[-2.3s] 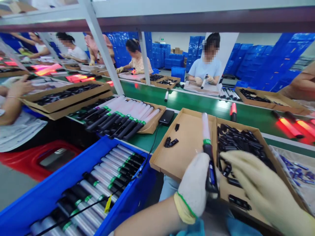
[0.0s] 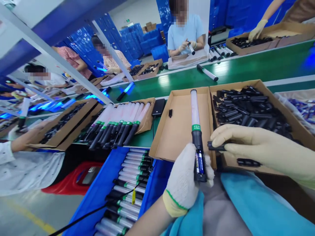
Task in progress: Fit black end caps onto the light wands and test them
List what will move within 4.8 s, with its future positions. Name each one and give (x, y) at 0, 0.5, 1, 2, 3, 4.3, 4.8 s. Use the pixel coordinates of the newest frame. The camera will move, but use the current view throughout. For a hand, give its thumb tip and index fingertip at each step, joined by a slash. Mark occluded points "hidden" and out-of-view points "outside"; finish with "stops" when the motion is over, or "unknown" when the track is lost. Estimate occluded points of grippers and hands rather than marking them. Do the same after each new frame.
light wand with black handle: (197, 134) (259, 142) outside hidden hidden hidden hidden
light wand with black handle: hidden hidden hidden hidden (167, 105) (237, 131) (264, 144)
black battery cover cap: (217, 146) (238, 179) hidden hidden hidden hidden hidden
left hand: (190, 143)/(207, 159) (227, 163)/(227, 169) (251, 153)/(252, 165) (195, 150)/(191, 139) (181, 105)/(180, 110) (234, 127)/(248, 137) (261, 138)/(276, 151)
right hand: (222, 149)/(213, 145) (241, 173)/(219, 168) (251, 164)/(247, 131) unknown

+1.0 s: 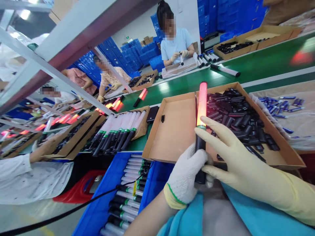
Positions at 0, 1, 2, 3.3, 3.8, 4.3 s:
light wand with black handle: (201, 131) hidden outside stops
light wand with black handle: hidden hidden (151, 114) (203, 131) (223, 140) (227, 143)
left hand: (206, 148)/(209, 158) (181, 151)/(179, 141) (162, 113)/(164, 116) (201, 128)/(211, 136) (220, 136)/(233, 145) (226, 135)/(234, 142)

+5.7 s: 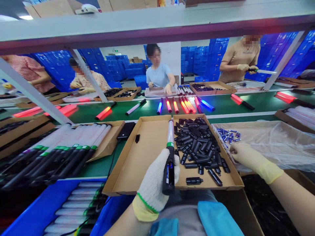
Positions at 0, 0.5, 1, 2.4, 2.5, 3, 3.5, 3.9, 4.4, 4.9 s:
light wand with black handle: (170, 154) (167, 157) (144, 166) (110, 168) (111, 167) (124, 163) (112, 166) (101, 168) (121, 161) (141, 162)
black battery cover cap: (137, 138) (137, 138) (137, 138) (137, 138) (137, 138) (137, 138) (139, 145) (140, 151) (143, 165) (152, 192)
small blue battery: (168, 174) (162, 179) hidden hidden hidden hidden hidden hidden hidden hidden
small blue battery: hidden (224, 150) hidden (124, 185) (127, 180) (134, 190) (115, 190) (106, 193) (123, 187) hidden
left hand: (170, 151)/(176, 155) (164, 152)/(172, 157) (144, 162)/(147, 164) (109, 162)/(117, 168) (112, 161)/(117, 169) (125, 162)/(131, 165) (107, 163)/(118, 163) (96, 169)/(105, 166) (117, 162)/(127, 163) (137, 165)/(148, 168)
right hand: (233, 153)/(231, 154) (222, 152)/(219, 149) (153, 190)/(150, 196) (128, 183)/(127, 183) (130, 180)/(130, 180) (135, 183)/(138, 182) (131, 171)/(121, 172) (137, 148)/(134, 151) (135, 161)/(134, 156) (153, 190)/(143, 182)

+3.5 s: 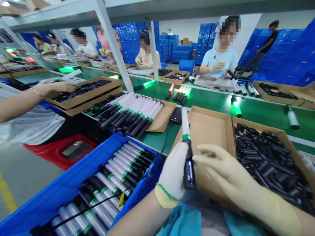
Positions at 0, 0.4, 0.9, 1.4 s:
light wand with black handle: (187, 146) (173, 142) (194, 144) (238, 163)
black battery cover cap: (194, 132) (200, 141) (214, 158) (229, 197)
small blue battery: (191, 172) (176, 167) (196, 172) hidden
left hand: (187, 142)/(188, 144) (170, 141)/(174, 141) (193, 144)/(198, 149) (237, 165)/(244, 173)
right hand: (207, 161)/(193, 155) (189, 133)/(185, 135) (220, 155)/(213, 146) (248, 203)/(233, 184)

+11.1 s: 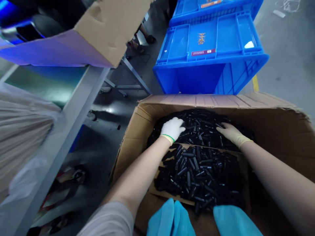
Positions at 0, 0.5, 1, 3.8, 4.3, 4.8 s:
handful of black caps: (199, 128) (199, 128) (208, 133) hidden hidden hidden
handful of black caps: hidden hidden hidden (200, 126) (200, 126) (203, 134)
left hand: (183, 129)/(182, 125) (192, 116)/(183, 113) (210, 119)/(205, 114) (181, 141)/(178, 138) unknown
right hand: (216, 127)/(219, 124) (219, 119)/(227, 119) (208, 116)/(207, 115) (225, 145)/(225, 139) (212, 128)/(218, 128) unknown

